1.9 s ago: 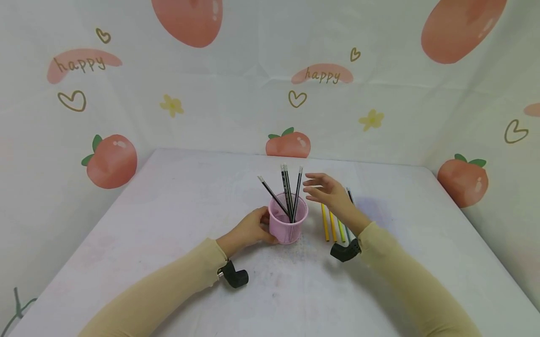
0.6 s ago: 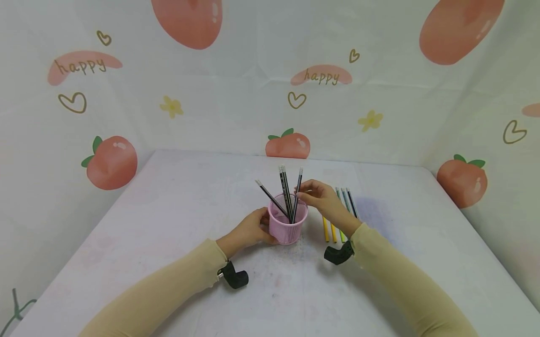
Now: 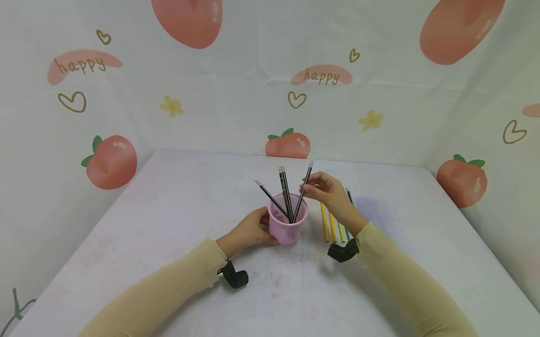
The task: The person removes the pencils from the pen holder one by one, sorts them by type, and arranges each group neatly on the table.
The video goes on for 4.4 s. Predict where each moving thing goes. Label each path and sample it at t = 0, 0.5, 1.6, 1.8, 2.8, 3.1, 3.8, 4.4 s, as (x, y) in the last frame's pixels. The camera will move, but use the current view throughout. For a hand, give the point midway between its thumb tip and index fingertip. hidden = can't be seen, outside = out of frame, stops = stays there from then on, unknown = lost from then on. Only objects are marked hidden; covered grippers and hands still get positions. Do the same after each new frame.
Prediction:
black striped pencil with white eraser: (303, 192) (313, 182) (356, 172) (361, 175) (368, 201) (365, 207) (360, 215) (361, 215)
right hand: (302, 187) (317, 170) (362, 155) (366, 157) (366, 181) (364, 189) (357, 198) (356, 198)

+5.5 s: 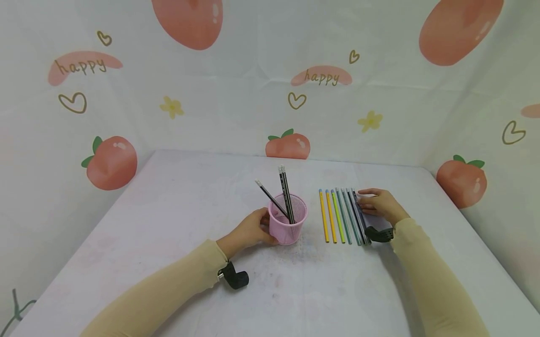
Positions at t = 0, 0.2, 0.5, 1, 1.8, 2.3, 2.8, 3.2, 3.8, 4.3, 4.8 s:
black striped pencil with white eraser: (289, 195) (289, 195) (289, 195) (289, 195) (289, 195) (289, 195) (289, 195) (290, 195) (298, 186) (309, 177) (333, 165)
right hand: (358, 198) (360, 194) (360, 182) (343, 172) (302, 177) (287, 188) (284, 194) (285, 193) (295, 181) (311, 165) (337, 152)

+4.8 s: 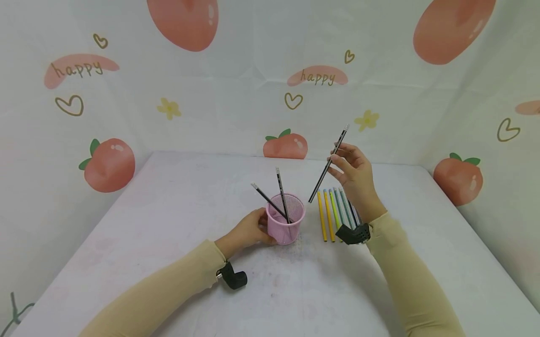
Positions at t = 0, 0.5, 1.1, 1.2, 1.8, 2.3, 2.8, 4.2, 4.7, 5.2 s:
black striped pencil with white eraser: (329, 164) (349, 165) (359, 177) (360, 180) (367, 196) (366, 209) (365, 214) stops
right hand: (333, 151) (355, 149) (360, 161) (361, 163) (365, 179) (362, 195) (361, 200) (358, 200) (358, 195) (343, 176)

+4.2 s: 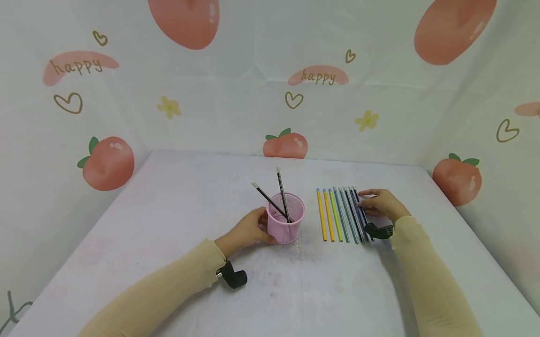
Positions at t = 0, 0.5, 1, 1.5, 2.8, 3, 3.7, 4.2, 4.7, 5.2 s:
black striped pencil with white eraser: (283, 195) (283, 195) (283, 195) (283, 195) (283, 195) (283, 195) (291, 191) (296, 183) (313, 169) (337, 164)
right hand: (358, 200) (358, 194) (343, 176) (318, 171) (278, 192) (279, 192) (286, 186) (293, 174) (314, 156) (342, 145)

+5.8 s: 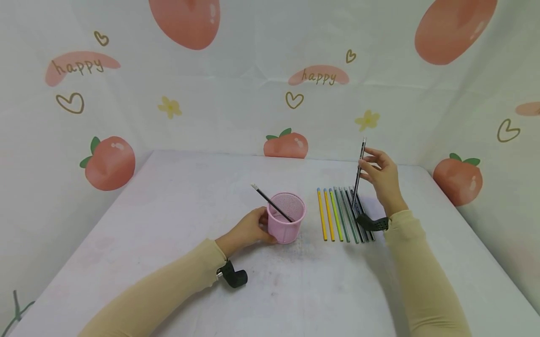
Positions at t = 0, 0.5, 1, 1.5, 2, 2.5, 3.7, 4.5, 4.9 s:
black striped pencil with white eraser: (359, 174) (366, 187) (368, 197) (370, 207) (370, 212) stops
right hand: (360, 155) (365, 167) (367, 178) (366, 191) (365, 196) (363, 198) (365, 198) (365, 186) (349, 166)

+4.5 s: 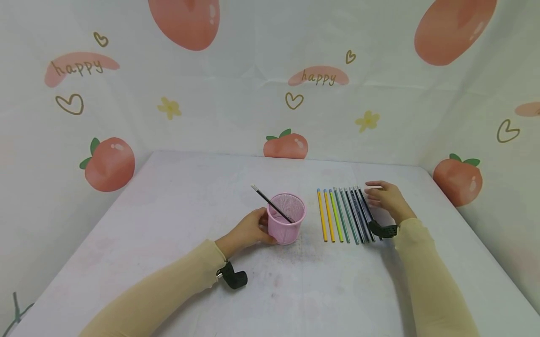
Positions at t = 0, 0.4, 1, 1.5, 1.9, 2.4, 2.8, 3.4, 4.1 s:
black pencil with white eraser: (272, 204) (272, 204) (272, 204) (272, 204) (272, 204) (271, 209) (275, 202) (298, 178) (348, 164)
right hand: (365, 186) (349, 166) (308, 168) (276, 191) (267, 199) (267, 209) (270, 200) (294, 170) (352, 149)

